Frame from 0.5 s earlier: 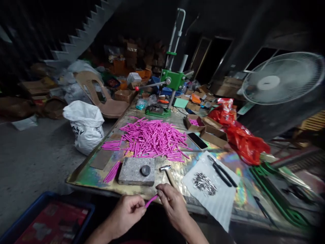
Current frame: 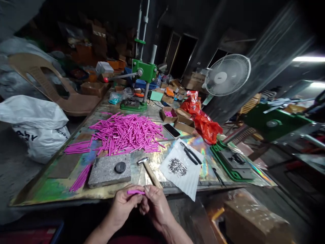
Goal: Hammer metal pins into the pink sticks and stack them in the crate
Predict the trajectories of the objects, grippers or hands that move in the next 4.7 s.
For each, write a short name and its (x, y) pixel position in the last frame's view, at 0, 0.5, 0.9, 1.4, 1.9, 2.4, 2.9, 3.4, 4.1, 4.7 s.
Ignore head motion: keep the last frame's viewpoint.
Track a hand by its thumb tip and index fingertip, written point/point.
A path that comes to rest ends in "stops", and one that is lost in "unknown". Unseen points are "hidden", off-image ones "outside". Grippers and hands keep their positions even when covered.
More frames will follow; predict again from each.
pink stick: (137, 192) (132, 187) (133, 187) (138, 191) (136, 194) (125, 185) (128, 187) (127, 186) (106, 168) (110, 165)
small metal pin: hidden hidden hidden (156, 186) (147, 191) (137, 196) hidden hidden hidden hidden
left hand: (143, 195)/(144, 193) (137, 189)/(136, 192) (139, 188)/(136, 192) (144, 192)/(143, 197) (142, 192)/(140, 201) (130, 185)/(130, 187) (133, 187)/(133, 189) (132, 186)/(133, 189) (112, 168)/(112, 170) (114, 166)/(116, 167)
right hand: (145, 188)/(144, 198) (180, 174)/(178, 176) (179, 174)/(180, 176) (157, 183)/(159, 188) (142, 192)/(145, 201) (139, 192)/(141, 202) (140, 192)/(143, 202) (139, 189)/(141, 198) (141, 189)/(143, 200) (153, 182)/(155, 190)

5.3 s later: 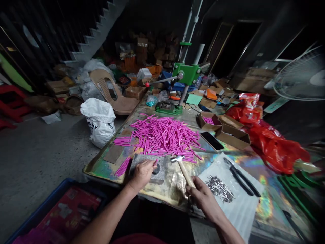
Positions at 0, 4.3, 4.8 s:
wooden-handled hammer: (184, 172) (184, 183) (184, 183)
left hand: (154, 164)/(156, 169) (116, 168)/(119, 169) (169, 206)/(171, 202)
right hand: (186, 185)/(187, 187) (170, 208)/(171, 217) (172, 203)/(168, 214)

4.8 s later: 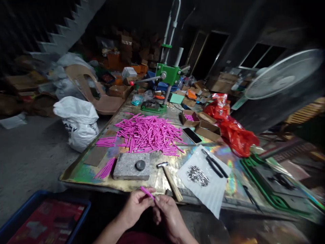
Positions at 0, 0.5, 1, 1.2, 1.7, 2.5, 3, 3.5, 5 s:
pink stick: (148, 194) (148, 187) (150, 189) (150, 189) (153, 181) (150, 182) (149, 181) (129, 162) (140, 161)
small metal pin: hidden hidden hidden hidden (172, 188) (159, 196) (158, 192) hidden hidden
left hand: (154, 199)/(156, 195) (153, 188)/(152, 192) (157, 191)/(153, 195) (155, 190)/(153, 194) (158, 181)/(157, 184) (154, 181)/(154, 185) (153, 180)/(153, 183) (134, 162)/(133, 165) (140, 162)/(142, 167)
right hand: (156, 195)/(154, 207) (192, 179)/(189, 181) (191, 177)/(189, 179) (194, 176)/(192, 178) (175, 186)/(175, 187) (161, 195)/(164, 195) (160, 190)/(164, 187) (165, 188)/(166, 192) (171, 183)/(172, 181)

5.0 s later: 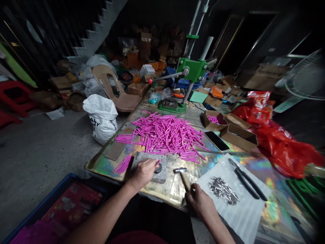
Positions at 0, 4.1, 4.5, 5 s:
pink stick: hidden (140, 164) (171, 203) (171, 205)
left hand: (157, 164)/(159, 170) (132, 168)/(134, 172) (165, 208)/(169, 212) (167, 212)/(167, 217)

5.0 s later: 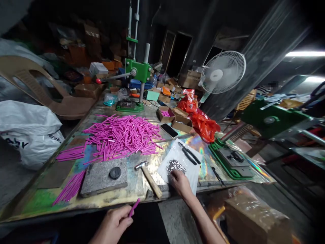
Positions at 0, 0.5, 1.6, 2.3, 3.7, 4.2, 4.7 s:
pink stick: (134, 208) (135, 206) (120, 192) (122, 195) (101, 173) (105, 172) (112, 170)
left hand: (130, 218)/(131, 223) (134, 214)/(134, 221) (126, 193)/(127, 195) (128, 195)/(129, 199) (107, 173)/(107, 174) (109, 175)/(112, 175) (112, 174)/(116, 177)
right hand: (172, 175)/(169, 176) (171, 174)/(170, 177) (134, 203)/(138, 204) (134, 206)/(139, 204) (141, 199)/(142, 203) (150, 184)/(151, 184) (149, 182)/(149, 182)

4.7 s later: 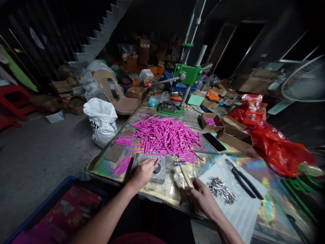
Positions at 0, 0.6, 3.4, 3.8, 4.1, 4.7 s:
wooden-handled hammer: (186, 176) (194, 150) hidden (185, 181) stops
pink stick: hidden hidden (133, 152) (149, 180) (166, 203) (170, 207)
left hand: (155, 165)/(159, 169) (154, 164)/(157, 170) (129, 152)/(131, 155) (141, 182)/(143, 188) (161, 208)/(166, 212) (169, 216)/(170, 217)
right hand: (187, 187)/(188, 188) (202, 181)/(198, 158) unknown

